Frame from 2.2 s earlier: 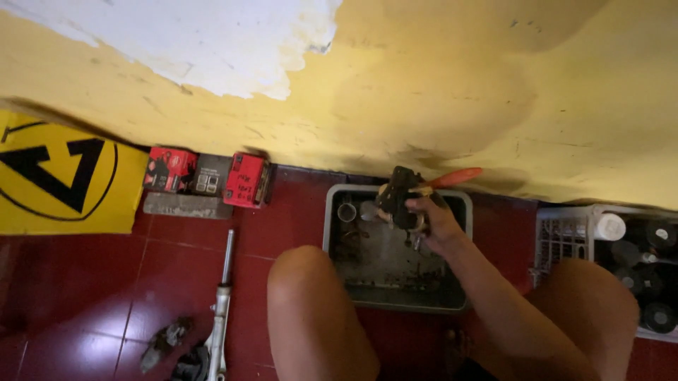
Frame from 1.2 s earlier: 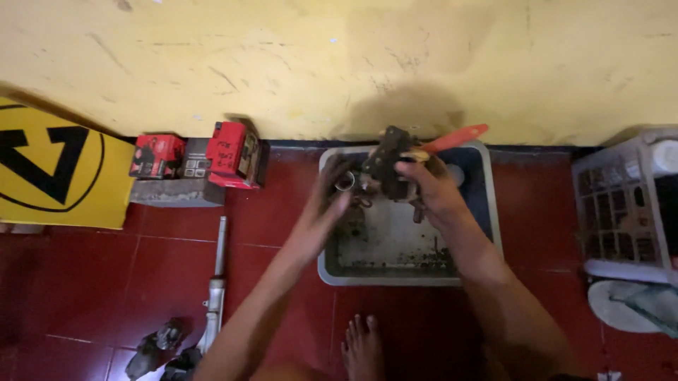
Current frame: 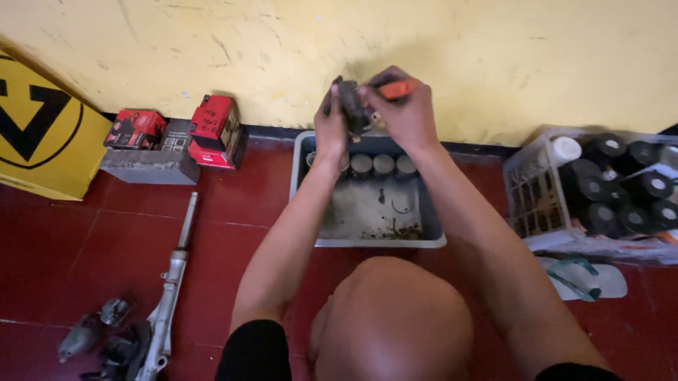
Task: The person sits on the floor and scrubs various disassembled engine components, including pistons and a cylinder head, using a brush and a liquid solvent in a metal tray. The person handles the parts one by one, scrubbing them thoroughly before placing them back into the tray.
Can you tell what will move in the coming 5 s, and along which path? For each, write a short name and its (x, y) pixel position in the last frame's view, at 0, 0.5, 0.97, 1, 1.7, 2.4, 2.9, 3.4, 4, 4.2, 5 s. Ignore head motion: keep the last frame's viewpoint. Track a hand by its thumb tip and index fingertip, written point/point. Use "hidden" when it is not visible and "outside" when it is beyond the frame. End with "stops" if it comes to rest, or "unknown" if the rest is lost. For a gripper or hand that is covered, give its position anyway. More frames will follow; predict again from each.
gold and black brake caliper: (355, 107) (366, 130) (310, 101) (306, 98) (338, 127) (345, 138) (349, 137) (347, 139) (357, 139) (355, 139) (349, 148)
orange-handled paintbrush: (392, 91) (434, 118) (423, 80) (426, 77) (442, 89) (408, 135) (408, 140) (414, 129) (392, 132) (395, 141) (398, 119)
left hand: (335, 86)/(346, 85) (345, 108)/(351, 97) (268, 62)/(317, 65) (265, 52)/(318, 56) (318, 104)/(341, 108) (321, 130)/(344, 118) (341, 132)/(355, 117) (369, 148)/(349, 128) (378, 157)/(360, 129) (374, 153)/(353, 126) (329, 122)/(340, 132)
right hand: (362, 91)/(371, 92) (393, 126)/(401, 120) (394, 86)/(405, 75) (401, 77)/(414, 68) (415, 95)/(427, 88) (370, 139)/(374, 128) (372, 138)/(374, 124) (380, 127)/(389, 120) (373, 134)/(364, 123) (380, 125)/(378, 113) (378, 126)/(382, 122)

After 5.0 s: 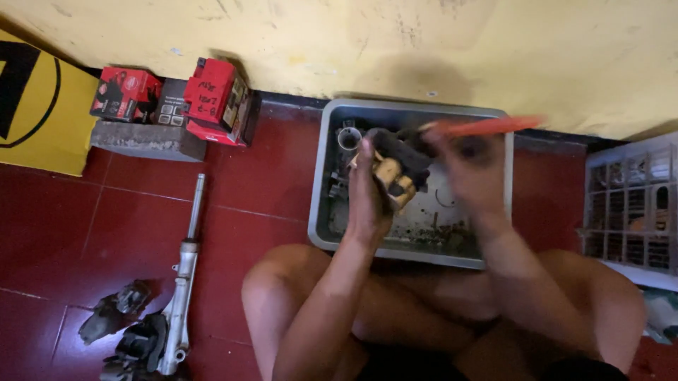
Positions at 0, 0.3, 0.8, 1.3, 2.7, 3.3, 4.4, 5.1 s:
gold and black brake caliper: (393, 169) (386, 170) (341, 177) (359, 187) (350, 172) (399, 184) (389, 191) (424, 191)
orange-handled paintbrush: (468, 129) (450, 168) (500, 148) (447, 198) (457, 169) (434, 171) (403, 189) hidden
left hand: (368, 133)/(381, 143) (399, 159)/(374, 136) (303, 144)/(337, 145) (332, 132)/(360, 142) (319, 130)/(338, 150) (415, 165)/(394, 160) (403, 230)/(395, 225) (440, 229)/(430, 220)
right hand: (436, 135)/(442, 130) (415, 177)/(426, 150) (440, 170)/(453, 152) (391, 188)/(396, 173) (413, 186)/(419, 181) (422, 178)/(425, 180) (391, 205)/(395, 187) (433, 205)/(436, 189)

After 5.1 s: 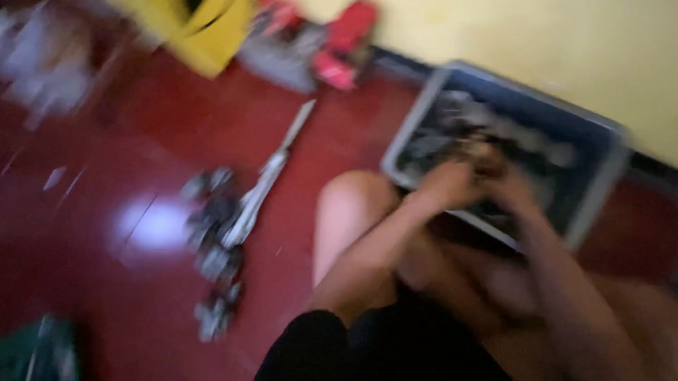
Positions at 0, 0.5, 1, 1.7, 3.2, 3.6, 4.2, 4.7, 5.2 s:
gold and black brake caliper: (477, 148) hidden hidden hidden (478, 99) (478, 99) hidden hidden hidden
orange-handled paintbrush: hidden hidden outside (652, 153) (539, 142) (536, 142) (592, 134) (591, 128) (589, 138)
silver carburetor body: (215, 316) (215, 316) (397, 161) (455, 173) (446, 183) (444, 175) (443, 150) (450, 153) (449, 148)
left hand: (483, 188)/(475, 183) (414, 142)/(400, 109) (420, 161)/(418, 144) (412, 139)/(432, 147) (497, 165)/(488, 138) (501, 157)/(489, 126) (439, 117)/(455, 116) (456, 122)/(458, 114) (465, 132)/(457, 113)
right hand: (479, 181)/(485, 171) outside outside outside/(628, 118) (509, 138)/(506, 153) (507, 139)/(504, 154) (610, 113)/(589, 122) (574, 121)/(585, 117) (569, 128)/(577, 125)

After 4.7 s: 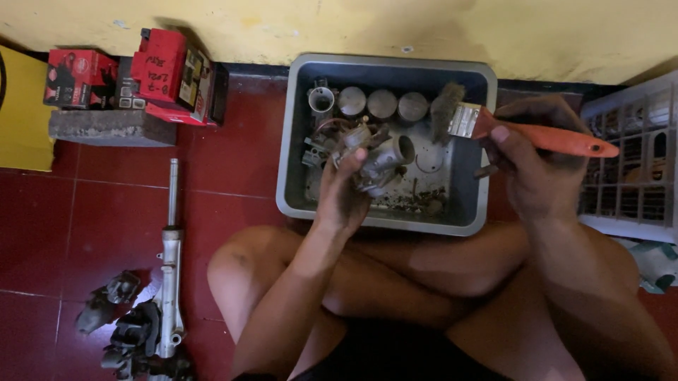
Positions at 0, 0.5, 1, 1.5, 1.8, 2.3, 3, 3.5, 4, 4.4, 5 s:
orange-handled paintbrush: (519, 132) (519, 143) (435, 188) (439, 196) (449, 181) (443, 170) (462, 161) (464, 173) (405, 200) (428, 193) (467, 148)
silver carburetor body: (375, 158) (373, 153) (367, 154) (374, 153) (371, 154) (380, 156) (368, 149) (380, 149) (370, 158) (356, 149) (316, 142)
left hand: (361, 155)/(364, 130) (375, 167)/(363, 132) (363, 147)/(356, 128) (384, 156)/(354, 128) (370, 156)/(355, 130) (409, 179)/(362, 130) (349, 145)/(361, 144) (370, 142)/(375, 141) (358, 143)/(378, 143) (354, 136)/(345, 136) (297, 137)/(312, 135)
right hand: (497, 127)/(509, 117) (493, 133)/(502, 126) (413, 194)/(412, 176) (411, 198)/(406, 182) (423, 187)/(420, 170) (425, 172)/(425, 158) (440, 170)/(439, 157) (432, 166)/(440, 163) (397, 201)/(395, 193) (413, 186)/(415, 181) (460, 142)/(459, 133)

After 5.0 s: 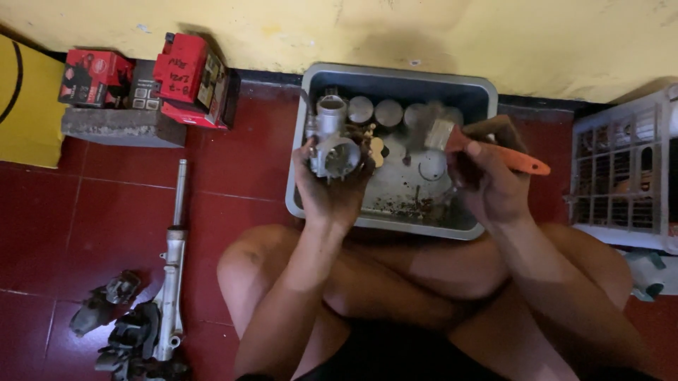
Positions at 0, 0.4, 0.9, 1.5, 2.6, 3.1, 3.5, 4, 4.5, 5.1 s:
orange-handled paintbrush: (479, 149) (455, 148) (406, 162) (401, 156) (415, 173) (417, 178) (412, 194) (440, 172) (427, 174) (419, 173)
silver carburetor body: (333, 143) (389, 161) (347, 143) (352, 134) (366, 204) (319, 161) (336, 168) (347, 167) (358, 173) (367, 172)
left hand: (316, 137)/(328, 136) (368, 150)/(378, 150) (325, 145)/(350, 145) (338, 148)/(350, 127) (355, 159)/(361, 178) (288, 129)/(308, 138) (367, 151)/(357, 151) (350, 136)/(344, 136) (352, 135)/(356, 120) (372, 141)/(367, 111)
right hand: (471, 144)/(470, 136) (457, 148)/(449, 128) (421, 173)/(412, 150) (504, 129)/(476, 111) (410, 180)/(409, 169) (429, 178)/(415, 167) (423, 206)/(422, 182) (457, 180)/(445, 164) (445, 175)/(440, 162) (427, 186)/(422, 167)

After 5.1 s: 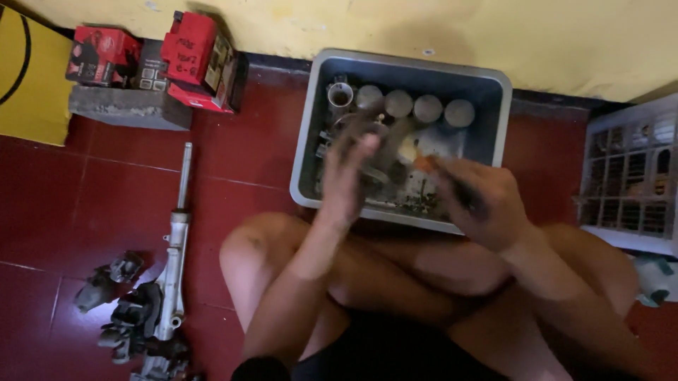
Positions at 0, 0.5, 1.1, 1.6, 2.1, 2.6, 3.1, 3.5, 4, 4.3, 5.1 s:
orange-handled paintbrush: (427, 165) (456, 168) (440, 144) (437, 161) (413, 166) (416, 176) (416, 163) (474, 130) (417, 164) (520, 113) (429, 173)
silver carburetor body: (373, 162) (343, 149) (352, 156) (339, 135) (353, 141) (357, 142) (366, 136) (353, 132) (362, 134) (357, 134) (371, 159)
left hand: (379, 131)/(376, 100) (308, 129)/(338, 115) (326, 141)/(346, 116) (296, 116)/(329, 103) (343, 128)/(343, 124) (330, 112)/(346, 120) (346, 118)/(355, 108) (326, 126)/(345, 112) (344, 119)/(329, 125) (343, 117)/(338, 104) (394, 159)/(384, 129)
right hand: (434, 179)/(430, 159) (455, 185)/(451, 169) (449, 162)/(443, 145) (445, 180)/(450, 155) (414, 184)/(416, 163) (426, 192)/(425, 170) (418, 173)/(424, 154) (465, 142)/(481, 136) (415, 179)/(423, 163) (504, 132)/(523, 120) (439, 183)/(440, 178)

